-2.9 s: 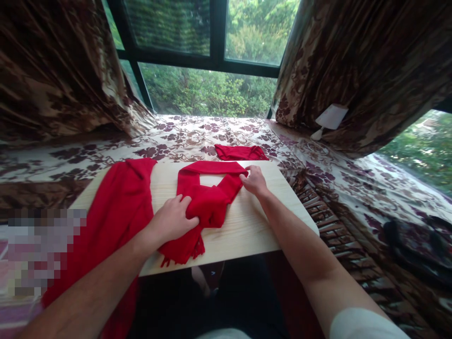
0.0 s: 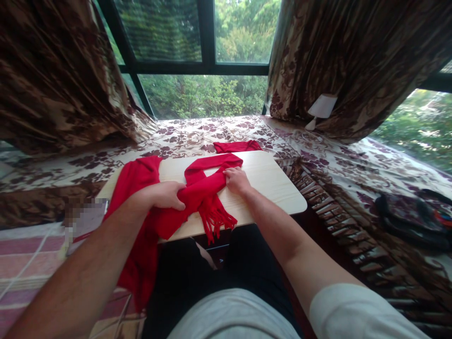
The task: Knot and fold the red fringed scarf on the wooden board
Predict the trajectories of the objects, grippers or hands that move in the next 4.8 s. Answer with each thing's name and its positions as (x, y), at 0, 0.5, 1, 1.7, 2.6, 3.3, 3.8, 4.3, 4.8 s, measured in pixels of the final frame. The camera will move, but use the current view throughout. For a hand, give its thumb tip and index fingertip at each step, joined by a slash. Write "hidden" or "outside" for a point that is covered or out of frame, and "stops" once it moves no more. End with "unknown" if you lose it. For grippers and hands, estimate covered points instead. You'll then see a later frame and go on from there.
red fringed scarf: (202, 191) (203, 189) (201, 191) (202, 191) (206, 192) (208, 193) (205, 192) (211, 194) (210, 195)
left hand: (183, 206)/(186, 199) (187, 193)/(185, 193) (193, 199)/(190, 196) (201, 186)/(203, 183) (200, 193)/(198, 190) (204, 188)/(207, 185) (203, 177)/(206, 175) (196, 165)/(191, 165) (197, 164)/(195, 165)
right hand: (226, 175)/(222, 174) (228, 175)/(228, 177) (211, 198)/(215, 199) (209, 203)/(207, 196) (225, 180)/(226, 181) (219, 179)/(218, 185) (211, 186)/(213, 183) (238, 153)/(241, 156) (235, 157)/(235, 158)

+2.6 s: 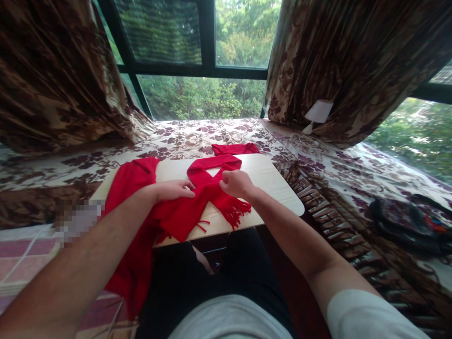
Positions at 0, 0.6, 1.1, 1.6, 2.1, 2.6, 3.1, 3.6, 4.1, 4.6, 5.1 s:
left hand: (197, 197)/(195, 193) (202, 192)/(205, 188) (201, 181)/(204, 178) (194, 167)/(189, 168) (195, 167)/(193, 168) (196, 165)/(195, 166) (195, 165)/(193, 164) (208, 169)/(212, 161) (209, 173)/(210, 164) stops
right hand: (223, 184)/(224, 184) (217, 182)/(216, 188) (208, 189)/(211, 186) (236, 156)/(239, 159) (233, 161)/(233, 161) (237, 166)/(238, 167) (234, 167)/(235, 169) (229, 169)/(227, 166) (214, 194)/(214, 195) (213, 200)/(209, 199) (218, 174)/(222, 162)

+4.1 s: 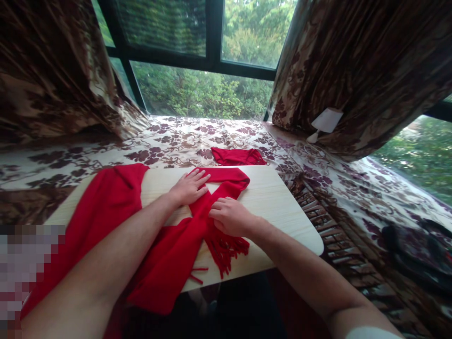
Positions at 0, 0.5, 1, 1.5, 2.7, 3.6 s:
red fringed scarf: (201, 216) (199, 216) (203, 216) (204, 217) (202, 217) (213, 216)
left hand: (208, 188)/(210, 175) (207, 189)/(210, 176) (208, 191)/(210, 177) (203, 193)/(202, 193) (199, 236)/(201, 224) (211, 224)/(218, 223)
right hand: (214, 220)/(213, 221) (213, 229)/(207, 227) (219, 190)/(225, 174) unknown

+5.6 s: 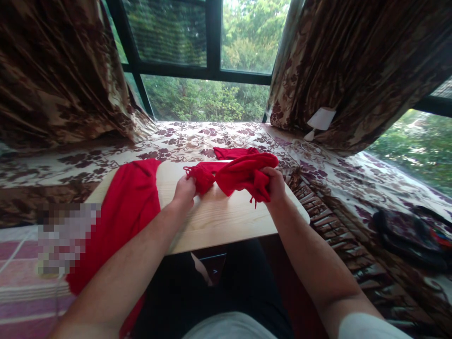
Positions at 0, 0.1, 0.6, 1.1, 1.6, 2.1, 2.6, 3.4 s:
red fringed scarf: (230, 176) (228, 178) (216, 190) (217, 193) (215, 198) (214, 197) (204, 191) (204, 200)
left hand: (201, 172)/(200, 174) (200, 169)/(199, 172) (211, 170)/(211, 170) (214, 182)/(214, 182) (219, 182)/(219, 181) (184, 169)/(194, 170) (186, 204)/(186, 194) (181, 203)/(185, 195)
right hand: (258, 169)/(257, 169) (252, 174)/(250, 172) (194, 223)/(189, 217) (192, 225)/(193, 213) (180, 240)/(184, 224) (183, 232)/(184, 219) (190, 198)/(193, 204) (231, 203)/(231, 204)

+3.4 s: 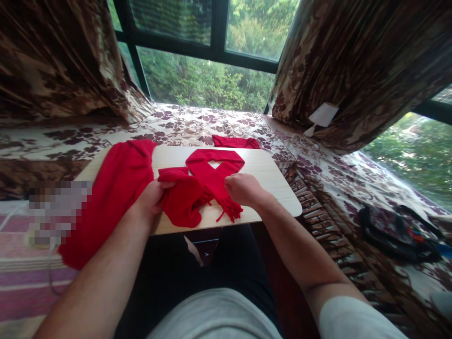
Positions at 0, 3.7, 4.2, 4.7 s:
red fringed scarf: (201, 184) (229, 176) (229, 175) (226, 177)
left hand: (177, 185)/(182, 178) (235, 164)/(236, 167) (217, 155)/(220, 161) (210, 178)/(211, 172)

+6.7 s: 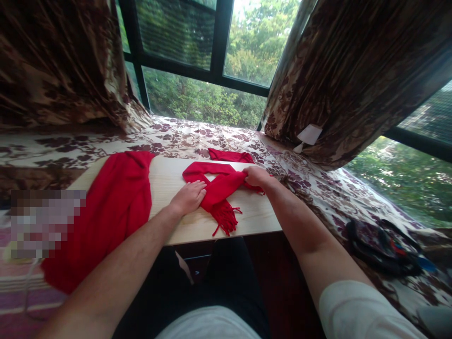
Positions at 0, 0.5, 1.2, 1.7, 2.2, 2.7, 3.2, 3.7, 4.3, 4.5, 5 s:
left hand: (206, 190)/(207, 185) (204, 191)/(207, 185) (204, 191)/(208, 185) (204, 192)/(208, 185) (205, 192)/(208, 185) (205, 191)/(208, 185) (199, 195)/(203, 188) stops
right hand: (245, 178)/(244, 175) (238, 176)/(241, 175) (238, 187)/(234, 173) (238, 187)/(232, 185) (241, 182)/(238, 180) (256, 181)/(257, 170) (259, 185)/(254, 181) (277, 172)/(273, 170) (244, 182)/(247, 183) (225, 181)/(231, 172) (223, 185)/(223, 175)

